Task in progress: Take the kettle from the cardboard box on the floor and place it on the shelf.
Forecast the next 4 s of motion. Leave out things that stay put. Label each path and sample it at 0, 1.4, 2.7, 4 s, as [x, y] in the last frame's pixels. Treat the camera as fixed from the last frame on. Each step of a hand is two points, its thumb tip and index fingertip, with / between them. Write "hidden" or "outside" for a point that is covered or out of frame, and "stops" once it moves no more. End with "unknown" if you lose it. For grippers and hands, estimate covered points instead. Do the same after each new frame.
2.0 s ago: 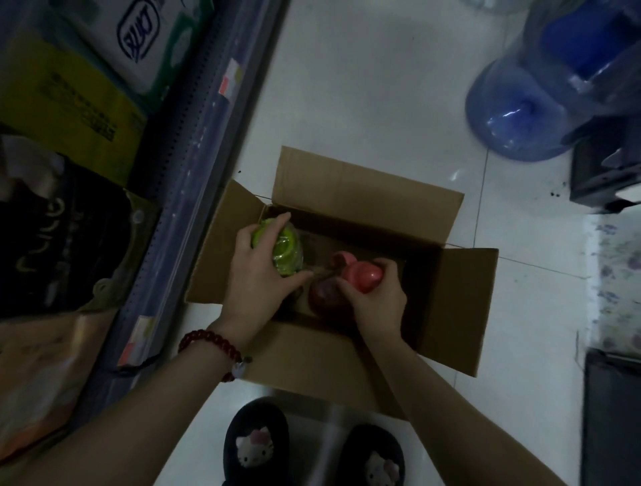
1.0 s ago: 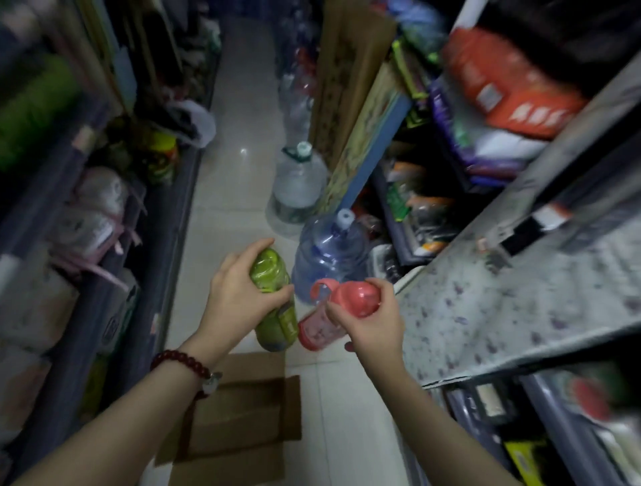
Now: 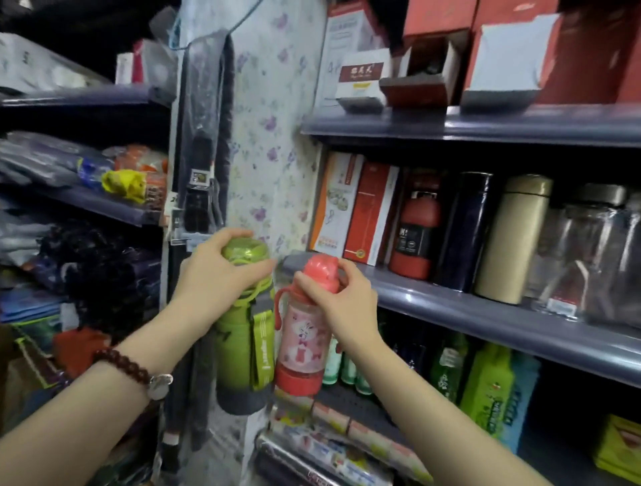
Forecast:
green sports bottle: [244, 329] [326, 196] [324, 201] [329, 206]
pink two-handled child's bottle: [306, 329] [373, 218] [377, 227] [382, 227]
left hand: [277, 264]/[259, 236] [350, 149]/[332, 134] [349, 160]/[323, 154] [347, 195]/[320, 166]
right hand: [296, 276]/[317, 261] [365, 181]/[395, 169] [378, 184]/[395, 177] [371, 204]/[398, 182]

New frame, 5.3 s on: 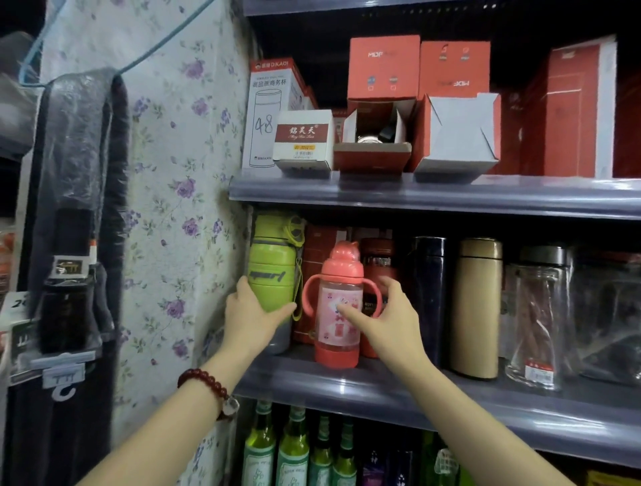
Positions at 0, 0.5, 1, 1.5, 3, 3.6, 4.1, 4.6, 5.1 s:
green sports bottle: [273, 283] [261, 280] stops
pink two-handled child's bottle: [340, 307] [330, 305] [318, 303] stops
left hand: [294, 304]/[249, 277] [281, 296]/[243, 280] [279, 301]/[243, 281] [279, 306]/[234, 281] [390, 321]/[371, 292] [447, 315]/[427, 286] [502, 329]/[449, 299] [500, 340]/[456, 324] [496, 338]/[459, 322]
right hand: [338, 307]/[374, 276] [319, 310]/[353, 275] [307, 309]/[341, 274] [309, 315]/[341, 271] [423, 330]/[442, 292] [512, 300]/[542, 281] [527, 334]/[557, 309] [534, 335]/[547, 313] [524, 335]/[540, 311]

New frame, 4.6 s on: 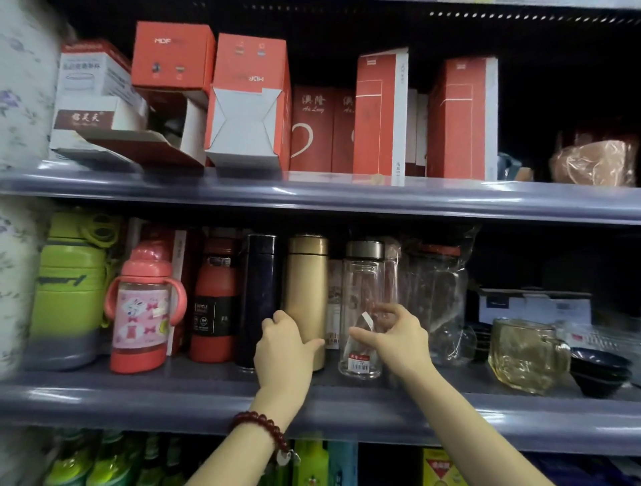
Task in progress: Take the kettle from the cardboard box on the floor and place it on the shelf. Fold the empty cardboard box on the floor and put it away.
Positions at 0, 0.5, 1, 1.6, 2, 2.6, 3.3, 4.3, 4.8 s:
red bottle with black label: [215, 299] [215, 299] [215, 299] [215, 299] [217, 297] [216, 296] [197, 296] hidden hidden
left hand: [322, 334]/[286, 321] [327, 332]/[296, 319] [325, 331]/[294, 317] [289, 312]/[277, 293] [228, 326]/[202, 293] [227, 326]/[209, 301] [146, 333]/[154, 340] unknown
right hand: [351, 327]/[372, 304] [346, 327]/[369, 303] [342, 326]/[374, 315] [337, 310]/[360, 281] [250, 318]/[277, 291] [254, 320]/[284, 291] [178, 346]/[184, 338] unknown

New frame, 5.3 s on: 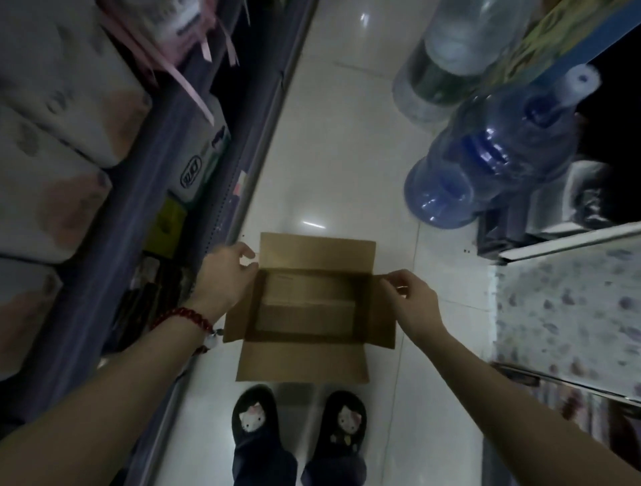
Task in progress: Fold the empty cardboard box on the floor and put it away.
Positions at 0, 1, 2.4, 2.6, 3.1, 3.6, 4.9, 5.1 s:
brown cardboard box: [309, 307] [309, 305] [307, 311] [308, 309] [310, 307] [307, 317] [317, 295] [320, 283]
left hand: [255, 260]/[251, 254] [275, 284]/[278, 279] [270, 287]/[274, 285] [270, 285]/[276, 285] [270, 286]/[280, 285] [279, 288]/[282, 286] [280, 270]/[282, 266] [280, 268]/[285, 266]
right hand: [381, 280]/[381, 280] [334, 301]/[338, 286] [353, 262]/[368, 241] [370, 275]/[388, 248] [344, 287]/[363, 246] [350, 301]/[359, 280] [318, 345]/[318, 318] [328, 316]/[335, 293]

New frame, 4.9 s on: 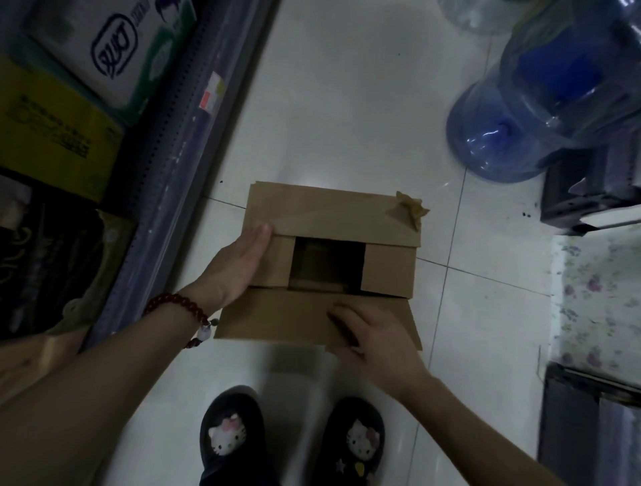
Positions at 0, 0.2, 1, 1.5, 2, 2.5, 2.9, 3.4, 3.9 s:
brown cardboard box: [327, 266] [332, 245] [330, 225] [383, 142] hidden hidden hidden hidden outside
left hand: [266, 221]/[271, 219] [265, 217]/[276, 220] [272, 225]/[250, 191] [287, 116]/[257, 87] unknown
right hand: [326, 345]/[327, 301] [344, 299]/[355, 263] [364, 213]/[405, 180] [463, 135]/[522, 96] unknown

